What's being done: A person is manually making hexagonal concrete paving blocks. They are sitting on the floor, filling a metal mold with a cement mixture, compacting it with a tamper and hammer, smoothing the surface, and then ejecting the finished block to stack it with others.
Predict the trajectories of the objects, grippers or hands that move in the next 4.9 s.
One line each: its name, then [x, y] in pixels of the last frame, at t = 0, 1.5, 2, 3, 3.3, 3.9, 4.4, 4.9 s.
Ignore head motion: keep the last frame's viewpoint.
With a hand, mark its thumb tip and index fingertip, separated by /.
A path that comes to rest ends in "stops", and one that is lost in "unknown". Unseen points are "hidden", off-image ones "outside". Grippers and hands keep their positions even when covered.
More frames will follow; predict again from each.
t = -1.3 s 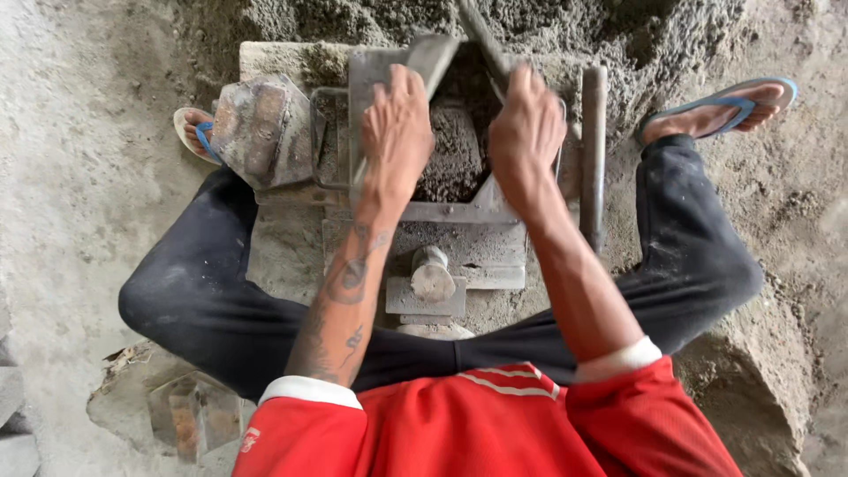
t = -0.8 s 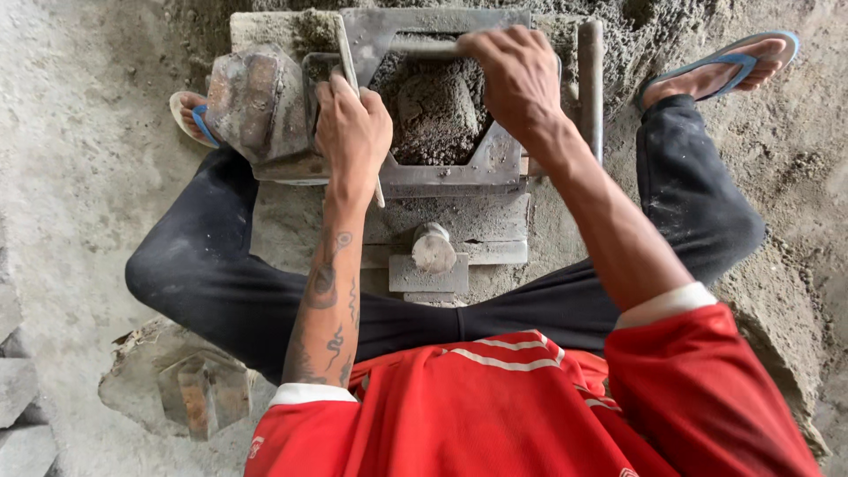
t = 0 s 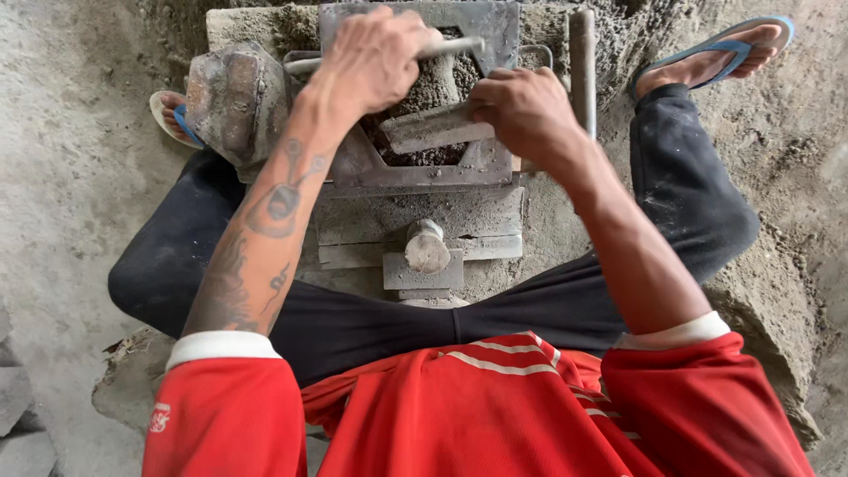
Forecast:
flat metal scraper plate: [384, 56] [338, 33] [345, 60] [372, 36] [381, 27] outside outside outside
flat metal scraper plate: [453, 126] outside outside [466, 155] [440, 128] outside outside outside
left hand: [401, 57]/[426, 37] [341, 51]/[332, 33] [351, 84]/[349, 75] [360, 28]/[376, 38] [388, 18]/[417, 9] outside outside outside
right hand: [473, 114]/[472, 111] outside [473, 17]/[460, 24] [488, 152]/[490, 144] [463, 121]/[467, 120] outside outside outside

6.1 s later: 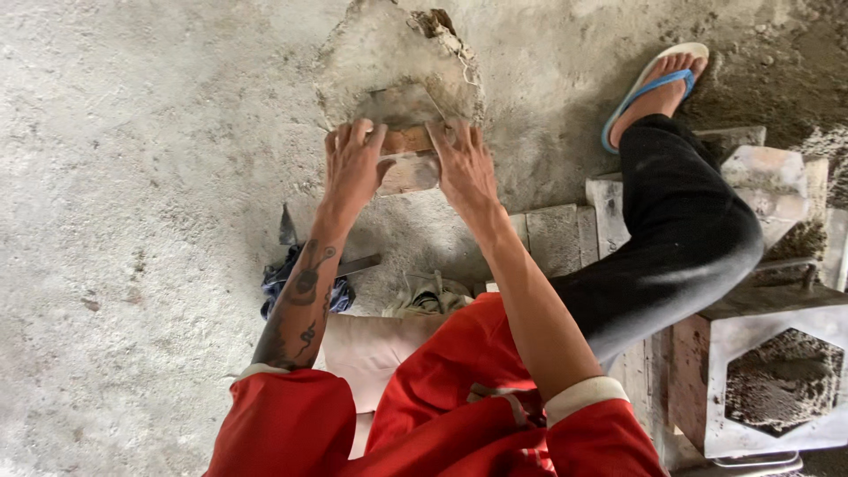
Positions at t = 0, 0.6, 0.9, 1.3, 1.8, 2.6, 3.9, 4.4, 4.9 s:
hexagonal tamper with wooden handle: [404, 139] [493, 143] [727, 273] [844, 449] [808, 403] [769, 399] [761, 383] stops
thick metal rod: outside outside outside outside outside [718, 470] [777, 415] [760, 435] [749, 434]
left hand: [391, 168]/[382, 134] [471, 176]/[483, 147] [678, 278]/[723, 272] [827, 428]/outside [773, 383]/[820, 400] [750, 390]/[796, 407] [730, 357]/[838, 363] [728, 359]/[807, 340] [722, 324]/[819, 354]
right hand: [433, 163]/[427, 126] [524, 188]/[536, 149] [733, 322]/[796, 299] outside outside/[830, 445] outside [825, 474]/[761, 457] outside/[750, 468] outside/[727, 474]

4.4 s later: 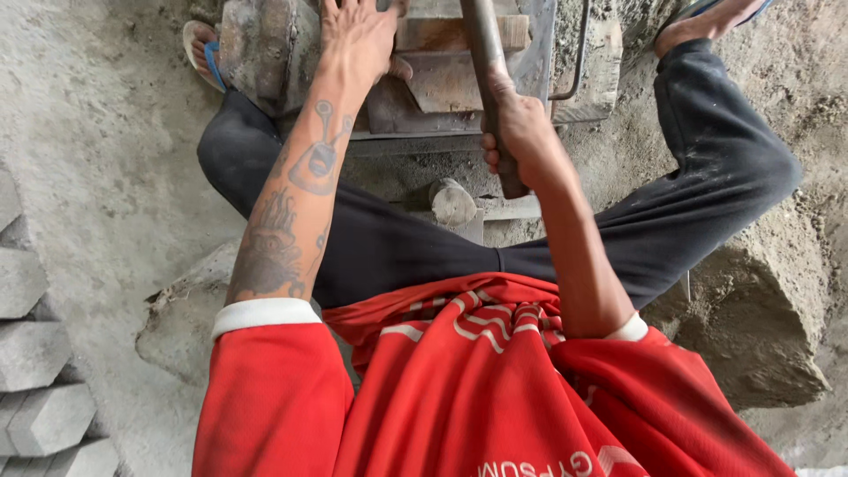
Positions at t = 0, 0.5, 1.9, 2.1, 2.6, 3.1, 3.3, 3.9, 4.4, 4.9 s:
thick metal rod: [493, 73] [490, 87] [469, 86] [494, 88] [501, 90] [468, 89] [495, 97] [503, 174] [471, 95] [508, 86]
left hand: [423, 85]/outside [390, 84]/outside [420, 89]/outside [416, 89]/outside [417, 90]/outside [418, 81]/outside [397, 83]/outside [422, 84]/outside [399, 85]/outside [432, 94]/[408, 2]
right hand: [494, 82]/[482, 133] [501, 106]/[487, 157] [474, 107]/[476, 152] [502, 106]/[494, 152] [515, 83]/[495, 135] [471, 110]/[468, 150] [497, 110]/[492, 156] [511, 191]/[521, 229] [477, 121]/[473, 163] [509, 115]/[497, 151]

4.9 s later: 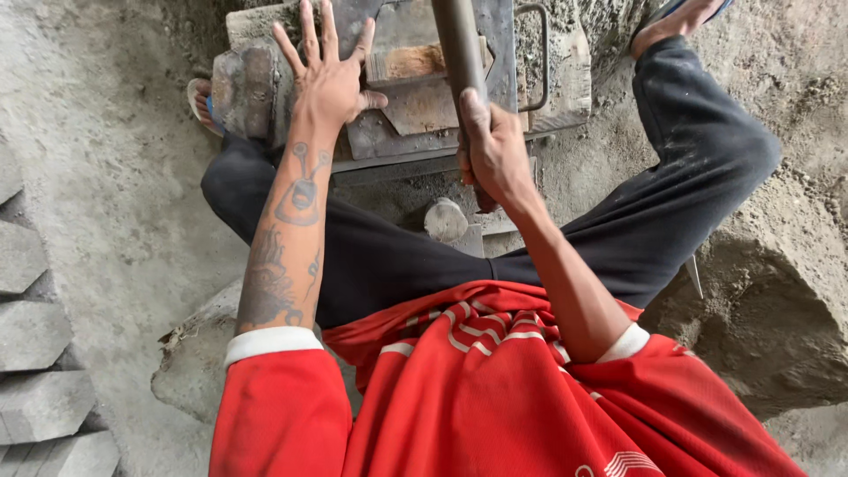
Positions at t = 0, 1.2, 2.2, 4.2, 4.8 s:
hexagonal tamper with wooden handle: [424, 65] [433, 58] [140, 258] hidden hidden
thick metal rod: [466, 86] [500, 58] stops
left hand: [400, 103]/[372, 23] [425, 75]/[402, 14] [138, 287]/[81, 290] [789, 118]/[811, 118] [678, 216]/[668, 216]
right hand: [468, 112]/[464, 148] [496, 60]/[499, 23] [166, 236]/[133, 228] unknown

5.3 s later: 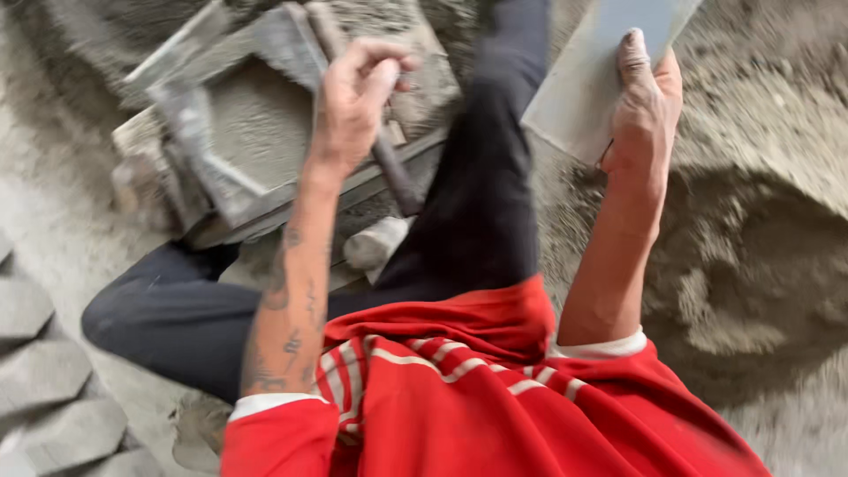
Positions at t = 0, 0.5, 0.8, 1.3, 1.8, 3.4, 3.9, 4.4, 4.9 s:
shiny rectangular metal scoop plate: [603, 66] [148, 153] [112, 186] [114, 167] [116, 146] [438, 113] [756, 237] [607, 248] [651, 237]
left hand: [397, 74]/[406, 67] [87, 205]/[101, 192] [84, 188]/[99, 174] [96, 176]/[112, 167] [38, 194]/[57, 183] [239, 102]/[262, 100] [673, 191]/[660, 194] [622, 198]/[613, 198] [616, 201]/[607, 203]
right hand: [634, 53]/[627, 42] [244, 114]/[242, 103] [224, 146]/[234, 155] [259, 66]/[260, 81] [236, 119]/[225, 122] [482, 81]/[521, 95] [708, 235]/[689, 230] [575, 257]/[574, 254] [609, 251]/[605, 247]

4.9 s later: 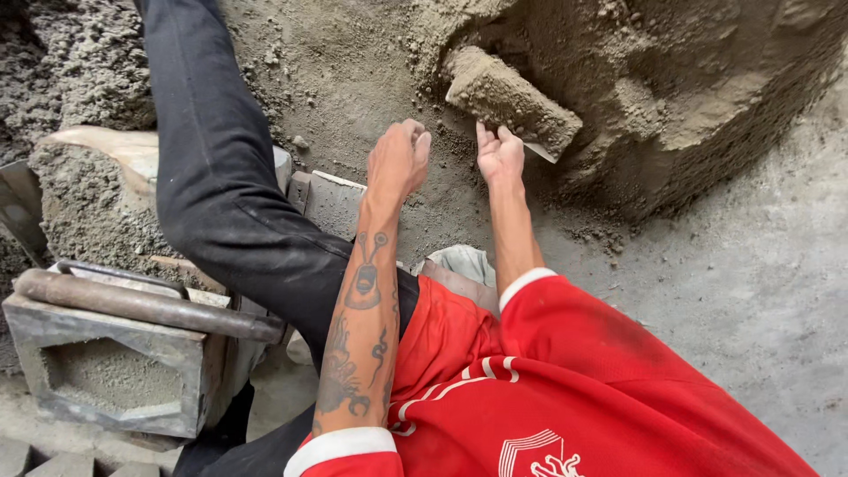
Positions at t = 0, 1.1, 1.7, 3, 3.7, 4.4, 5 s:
shiny rectangular metal scoop plate: [511, 106] [43, 399] [30, 438] [83, 409] [34, 437] [76, 434] [112, 381]
left hand: [424, 139]/[425, 138] outside outside/[27, 460] outside/[72, 470] [110, 439]/[85, 439] [79, 447]/[87, 446] [101, 424]/[98, 437]
right hand: [505, 128]/[501, 123] [97, 404]/[105, 401] [10, 445]/[27, 431] [70, 429]/[101, 390] [15, 436]/[46, 428] [59, 443]/[73, 423] [109, 378]/[138, 373]

